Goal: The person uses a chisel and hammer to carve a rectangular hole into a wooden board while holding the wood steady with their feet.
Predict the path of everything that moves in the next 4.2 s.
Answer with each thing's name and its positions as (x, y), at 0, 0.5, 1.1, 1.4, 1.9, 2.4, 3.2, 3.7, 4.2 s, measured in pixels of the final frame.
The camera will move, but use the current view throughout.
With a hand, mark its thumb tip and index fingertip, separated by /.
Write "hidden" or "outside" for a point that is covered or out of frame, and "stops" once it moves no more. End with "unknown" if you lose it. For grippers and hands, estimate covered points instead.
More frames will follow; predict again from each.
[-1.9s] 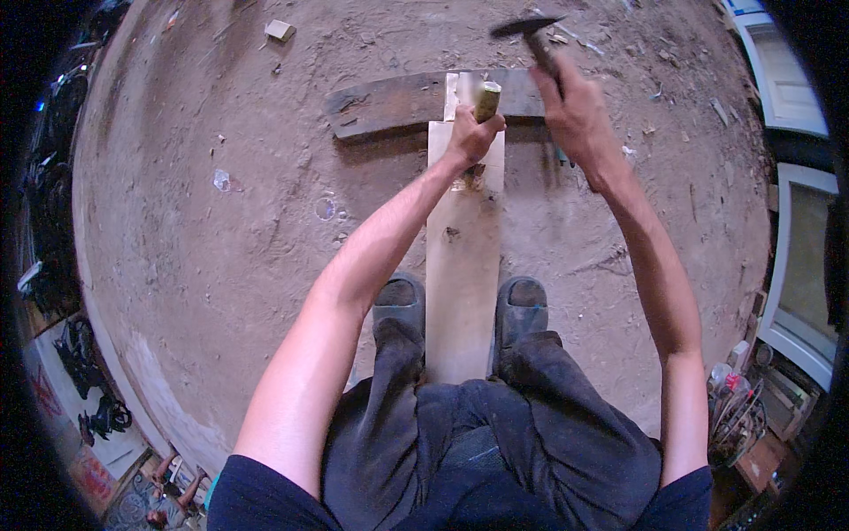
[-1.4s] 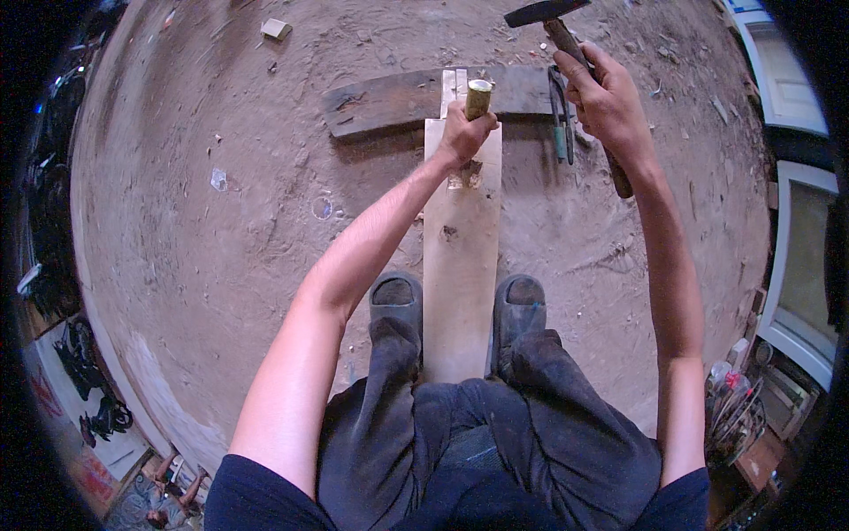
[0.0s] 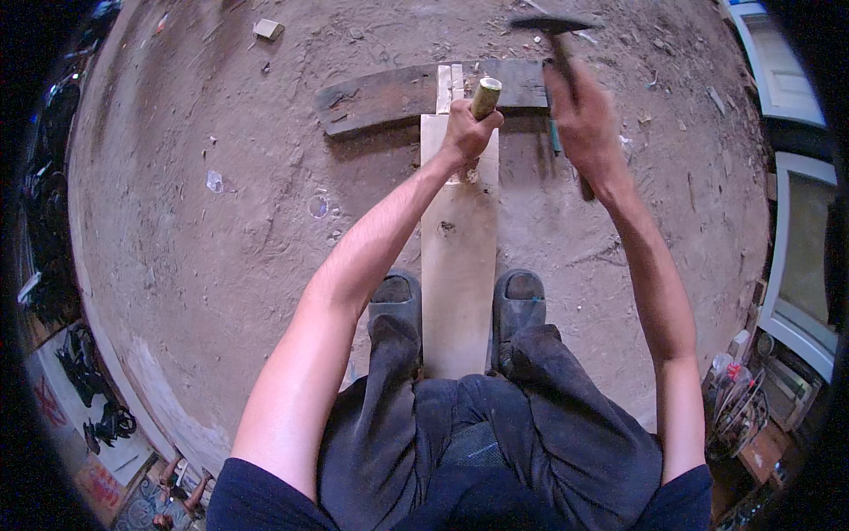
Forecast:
hammer with wooden handle: (562, 60) (549, 51) (624, 75) (610, 81) (597, 81) (565, 37) (532, 52) (547, 52) (539, 67)
chisel with yellow-green handle: (483, 105) (481, 106) (427, 72) (459, 103) (462, 106) (468, 100) (474, 100) (465, 104) (456, 108)
left hand: (500, 117)/(488, 124) (500, 119)/(487, 125) (449, 61)/(446, 77) (449, 82)/(465, 91) (484, 107)/(469, 100) (493, 93)/(478, 96) (499, 97)/(485, 109) (500, 100)/(485, 117) (480, 95)/(473, 115)
right hand: (534, 81)/(544, 84) (545, 67)/(553, 77) (612, 79)/(617, 107) (602, 84)/(608, 110) (590, 88)/(596, 112) (555, 55)/(561, 75) (526, 60)/(539, 76) (547, 65)/(558, 85) (538, 83)/(548, 99)

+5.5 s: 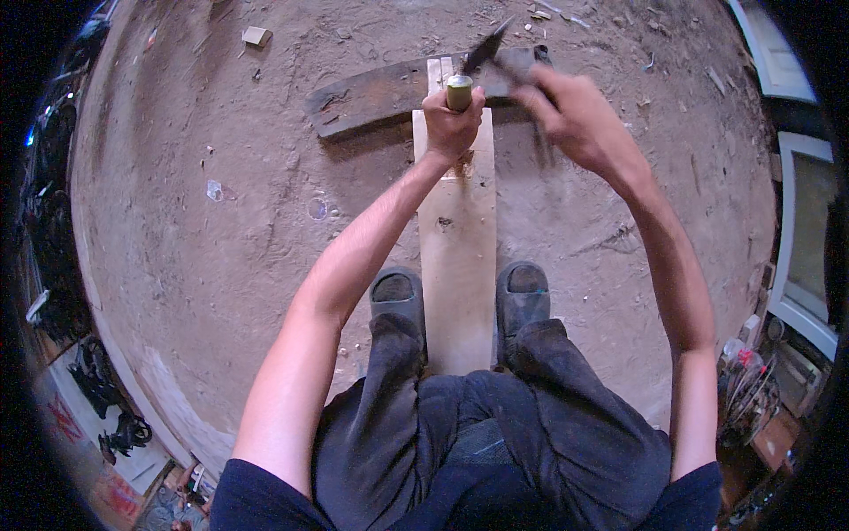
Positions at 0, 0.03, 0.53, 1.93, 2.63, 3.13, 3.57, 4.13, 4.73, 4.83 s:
hammer with wooden handle: (515, 73) (512, 83) (521, 38) (535, 38) (533, 70) (551, 142) (522, 164) (512, 174) (561, 179) (563, 188)
chisel with yellow-green handle: (458, 101) (456, 99) (460, 100) (453, 107) (440, 125) (451, 150) (459, 149) (461, 155) (473, 157) (471, 158)
left hand: (479, 90)/(471, 108) (478, 90)/(469, 109) (482, 93)/(469, 109) (475, 99)/(468, 114) (476, 132)/(469, 139) (491, 157)/(463, 164) (495, 160)/(475, 165) (494, 166)/(484, 166) stops
right hand: (525, 76)/(530, 71) (524, 88)/(532, 83) (509, 63)/(517, 61) (525, 56)/(532, 58) (530, 93)/(533, 92) (541, 155)/(547, 138) (513, 177)/(518, 159) (495, 186)/(503, 170) (561, 179)/(551, 114) (582, 148)/(541, 128)

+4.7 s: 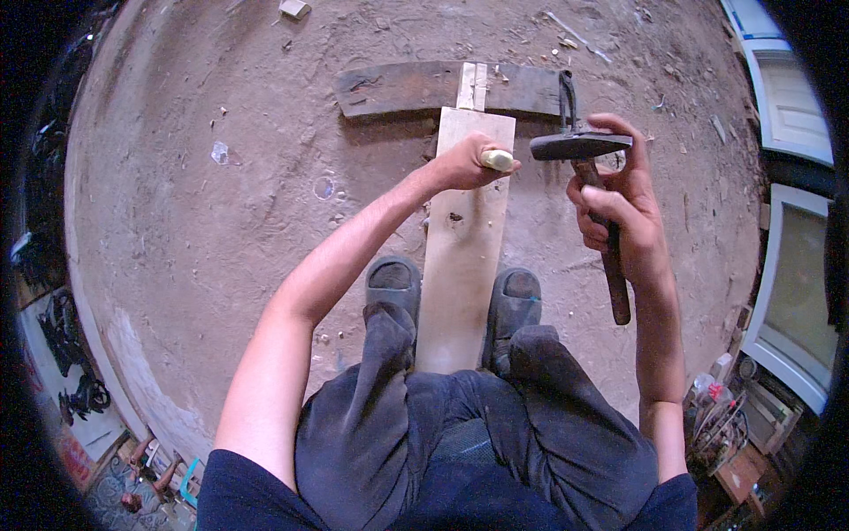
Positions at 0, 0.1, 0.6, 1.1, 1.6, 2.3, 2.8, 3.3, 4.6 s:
hammer with wooden handle: (590, 182) (588, 191) (610, 204) (599, 224) (565, 228) (556, 244) (561, 235) (634, 245) (551, 86)
left hand: (518, 169)/(500, 172) (518, 171)/(499, 174) (521, 177)/(496, 178) (507, 181)/(509, 177) (501, 186)/(500, 178) (512, 179)/(502, 178) stops
right hand: (592, 180)/(588, 126) (611, 158)/(575, 138) (628, 158)/(583, 153) (608, 184)/(573, 183) (633, 167)/(542, 185) (600, 199)/(525, 214) (599, 191)/(530, 206) (571, 245)/(590, 233) (576, 75)/(571, 71)

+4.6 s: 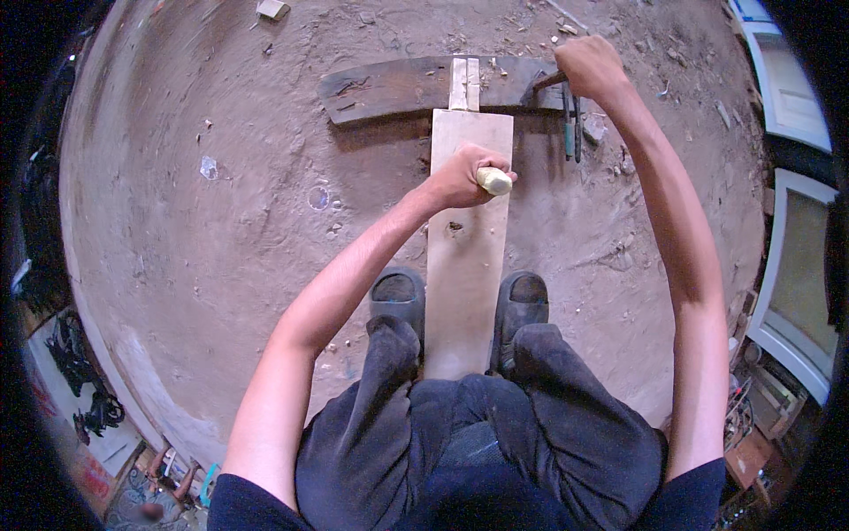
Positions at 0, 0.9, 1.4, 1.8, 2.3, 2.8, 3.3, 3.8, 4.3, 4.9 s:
hammer with wooden handle: (552, 80) (526, 85) (539, 102) (553, 105) (598, 131) (753, 61) (669, 48) (615, 58) (552, 91) (551, 98)
chisel with yellow-green handle: (491, 179) (488, 183) (495, 190) (498, 193) (489, 154) (490, 125) (484, 105) (496, 103) (499, 110) (495, 111)
left hand: (513, 179)/(494, 183) (509, 186)/(495, 187) (508, 196)/(494, 192) (513, 197)/(499, 194) (513, 165)/(488, 170) (512, 142)/(492, 149) (510, 124)/(500, 133) stops
right hand: (579, 68)/(573, 63) (545, 65)/(541, 58) (562, 124)/(570, 118) (563, 145)/(571, 143) (581, 163)/(586, 177) (724, 118)/(711, 101) (659, 114)/(653, 107) (602, 106)/(603, 108) (565, 119)/(577, 122) (561, 126)/(566, 134)

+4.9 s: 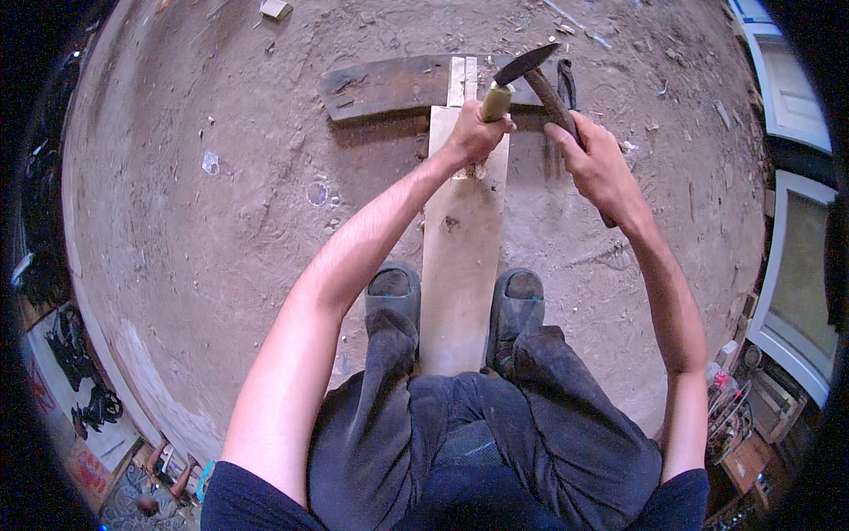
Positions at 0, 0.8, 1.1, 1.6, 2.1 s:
hammer with wooden handle: (547, 93) (510, 125) (571, 51) (547, 86) (576, 66)
right hand: (557, 121)/(562, 129) (531, 145)/(543, 150) (566, 95)/(577, 106) (558, 120)/(564, 130) (567, 115)/(574, 119)

